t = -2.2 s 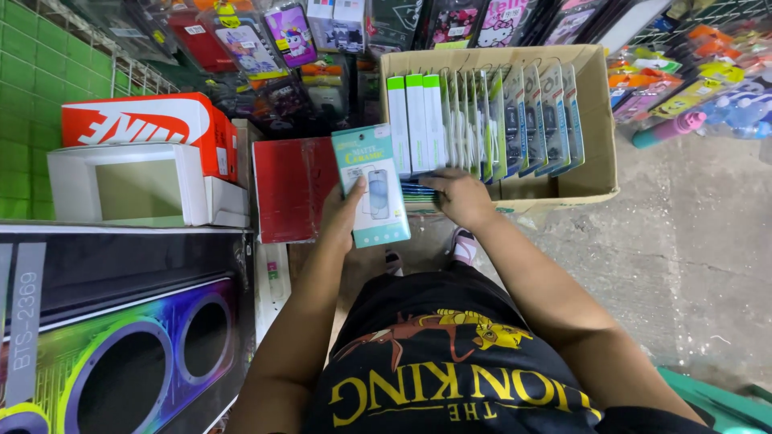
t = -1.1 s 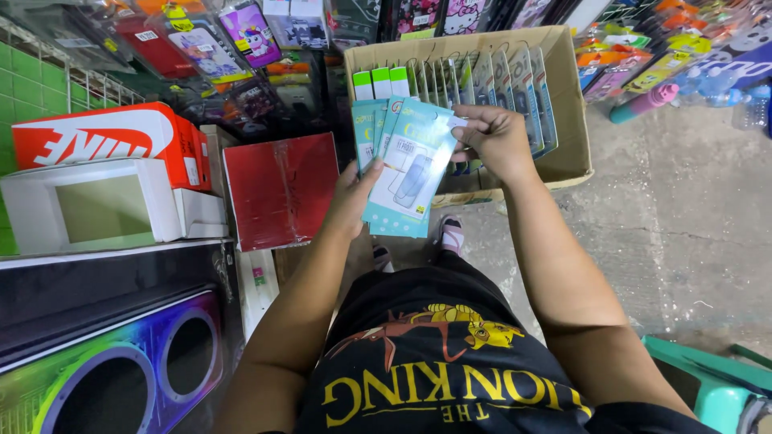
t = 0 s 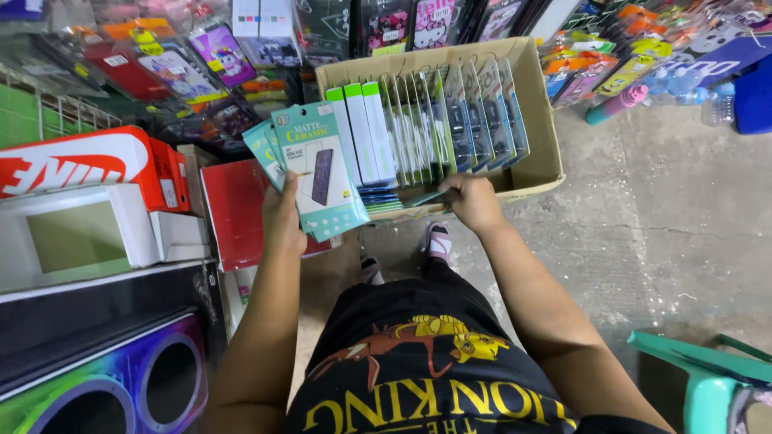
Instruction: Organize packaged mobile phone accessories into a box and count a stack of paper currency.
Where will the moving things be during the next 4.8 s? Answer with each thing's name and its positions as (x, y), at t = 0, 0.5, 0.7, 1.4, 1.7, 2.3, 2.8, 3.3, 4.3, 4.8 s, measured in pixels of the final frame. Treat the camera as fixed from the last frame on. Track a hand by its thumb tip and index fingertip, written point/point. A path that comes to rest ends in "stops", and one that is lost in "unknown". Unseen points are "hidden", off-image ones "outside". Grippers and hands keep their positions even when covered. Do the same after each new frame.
teal screen protector pack: (427, 198) (424, 199) (421, 199) (423, 203) (429, 165) (381, 177) (372, 190) hidden hidden hidden
teal screen protector pack with dark phone picture: (320, 169) (332, 170) (338, 167) (338, 166) (293, 178) (298, 190) (307, 192) (368, 193) (371, 189) hidden
left hand: (291, 173)/(295, 166) (303, 171)/(308, 164) (308, 168)/(312, 160) (307, 171)/(313, 159) (265, 187)/(272, 173) (268, 199)/(278, 187) (280, 200)/(288, 190) (340, 197)/(338, 187) (273, 204)/(280, 197) (278, 196)/(288, 189)
right hand: (451, 191)/(443, 186) (448, 196)/(437, 189) (446, 203)/(438, 198) (439, 212)/(436, 196) (471, 154)/(459, 139) (411, 169)/(391, 156) (391, 200)/(367, 187) (387, 156)/(394, 135) (387, 191)/(383, 180) (396, 204)/(379, 191)

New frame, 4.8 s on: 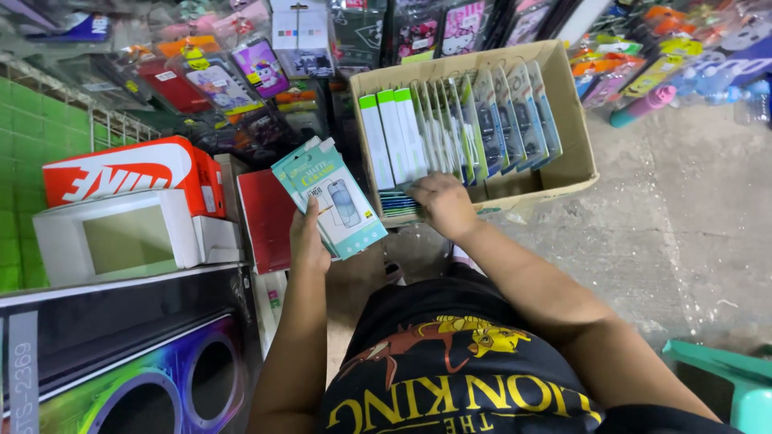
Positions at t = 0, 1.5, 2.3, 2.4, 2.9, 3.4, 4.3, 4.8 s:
teal screen protector pack: (338, 199) (410, 177) (397, 192) (396, 193) hidden hidden hidden hidden
teal screen protector pack: hidden (330, 208) (353, 208) (353, 208) (348, 203) (401, 190) (398, 181) (396, 195)
left hand: (312, 199)/(319, 193) (315, 205)/(320, 200) (335, 205)/(350, 193) (336, 205)/(351, 194) (330, 203)/(340, 193) (347, 193)/(358, 189) (327, 197)/(347, 191) (324, 195)/(343, 187)
right hand: (425, 205)/(408, 192) (431, 165)/(421, 157) (422, 193)/(405, 185) (416, 197)/(403, 188) (423, 205)/(405, 196) (423, 163)/(417, 132) (419, 172)/(408, 164) (420, 204)/(405, 190)

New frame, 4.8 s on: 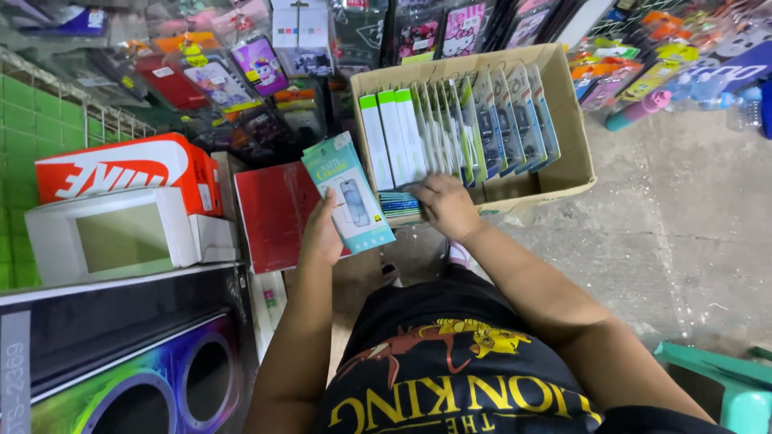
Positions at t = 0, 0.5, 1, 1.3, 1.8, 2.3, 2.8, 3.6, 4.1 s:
teal screen protector pack: (350, 195) (351, 194) (358, 188) (393, 203) (433, 154) (412, 174) (400, 192) hidden hidden
teal screen protector pack: hidden hidden hidden (360, 166) (317, 185) (312, 193) (315, 193) (341, 184) (455, 138)
left hand: (328, 189)/(346, 181) (328, 189)/(345, 183) (342, 188)/(347, 179) (377, 192)/(375, 183) (307, 185)/(313, 179) (302, 195)/(309, 191) (306, 194)/(311, 191) (333, 187)/(338, 188) (418, 215)/(398, 178)
right hand: (424, 200)/(410, 186) (432, 197)/(414, 182) (433, 208)/(414, 198) (411, 173)/(426, 122) (463, 138)/(461, 126) (432, 161)/(423, 152) (418, 200)/(406, 187) (424, 191)/(412, 160) (492, 130)/(493, 107)

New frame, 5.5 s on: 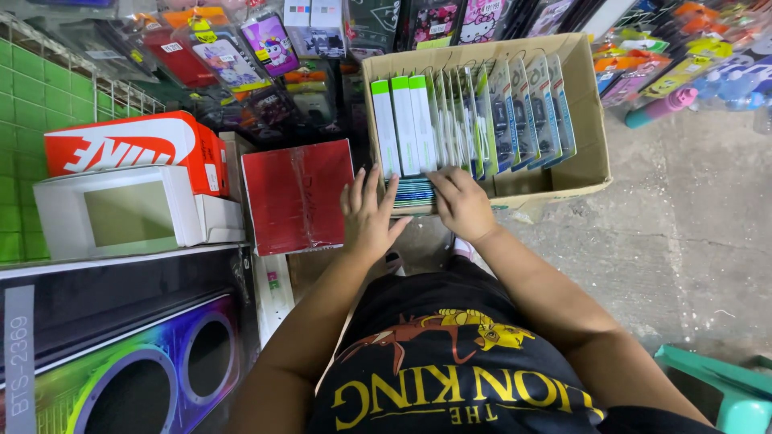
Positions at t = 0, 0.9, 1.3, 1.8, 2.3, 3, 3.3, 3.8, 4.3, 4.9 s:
left hand: (409, 220)/(395, 176) (411, 227)/(388, 176) (411, 225)/(392, 176) (409, 228)/(403, 176) (405, 223)/(403, 176) (511, 171)/(498, 121) (571, 166)/(575, 119) (723, 46)/outside outside outside
right hand: (440, 192)/(428, 171) (433, 200)/(439, 169) (422, 211)/(440, 176) (411, 226)/(436, 176) (421, 228)/(431, 177) (586, 139)/(613, 98) (638, 109)/(657, 72) outside outside outside

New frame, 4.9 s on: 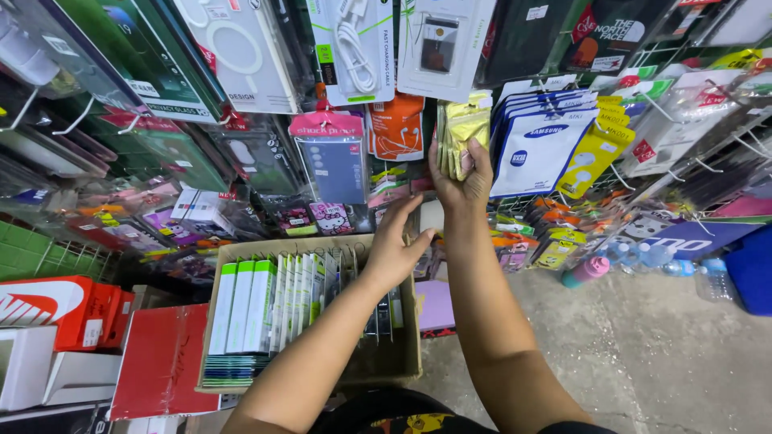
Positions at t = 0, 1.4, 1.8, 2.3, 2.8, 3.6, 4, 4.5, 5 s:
bunch of gold packets: (464, 135) (447, 172) (381, 243) (291, 330) (278, 353) (295, 337) (299, 331) (298, 326) (302, 325)
white accessory card with blue item: hidden hidden hidden hidden (322, 336) (386, 271) (383, 264) stops
left hand: (432, 232)/(420, 196) (368, 261)/(366, 228) (349, 266)/(335, 215) (280, 318)/(302, 316) (281, 340)/(305, 342) (296, 321)/(313, 324) (296, 316)/(316, 315) (296, 312)/(314, 312) (300, 309)/(319, 309)
right hand: (474, 140)/(466, 126) (454, 176)/(449, 157) (395, 244)/(394, 221) (309, 350)/(324, 330) (328, 299)/(328, 303) (400, 274)/(407, 267) (390, 267)/(398, 263) (392, 276)/(392, 263) (392, 283)/(389, 259)

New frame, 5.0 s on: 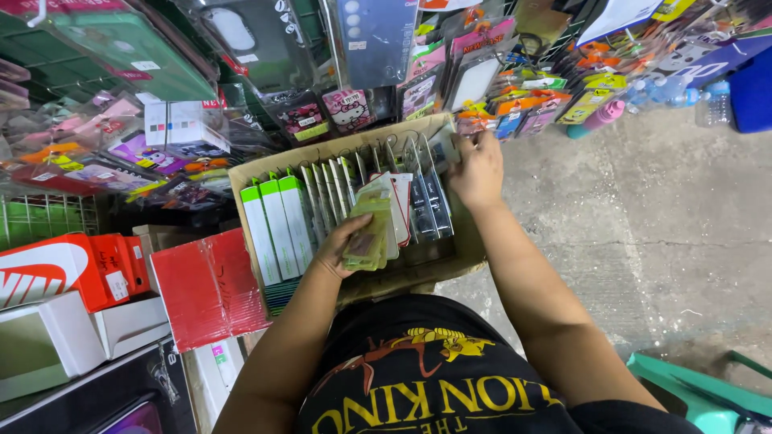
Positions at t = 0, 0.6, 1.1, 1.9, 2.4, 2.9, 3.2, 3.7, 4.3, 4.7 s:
bunch of gold packets: (370, 231) (369, 233) (369, 234) (381, 242) (390, 243) (381, 241) (379, 240) (385, 238) (390, 236) (381, 237)
white accessory card with red item: (402, 209) (455, 164) (445, 146) (443, 147) (443, 147) hidden hidden hidden hidden hidden
white accessory card with red border: hidden (400, 216) (398, 215) (415, 203) (425, 196) (447, 146) (442, 142) (439, 147) hidden hidden
white accessory card with patterned item: hidden hidden hidden hidden hidden hidden hidden (407, 231) (450, 147) (436, 146)
left hand: (367, 216)/(383, 211) (371, 221)/(384, 212) (369, 222)/(385, 214) (383, 228)/(401, 220) (395, 230)/(409, 222) (382, 229)/(395, 220) (380, 228)/(391, 220) (388, 224)/(398, 215) (389, 222)/(401, 218) (380, 223)/(391, 220)
right hand: (457, 166)/(451, 138) (471, 159)/(475, 142) (451, 161)/(455, 149) (428, 182)/(425, 182) (449, 186)/(447, 187) (467, 151)/(472, 152) (447, 160)/(450, 151) (439, 174)/(436, 168) (477, 139)/(475, 142) (449, 152)/(452, 144)

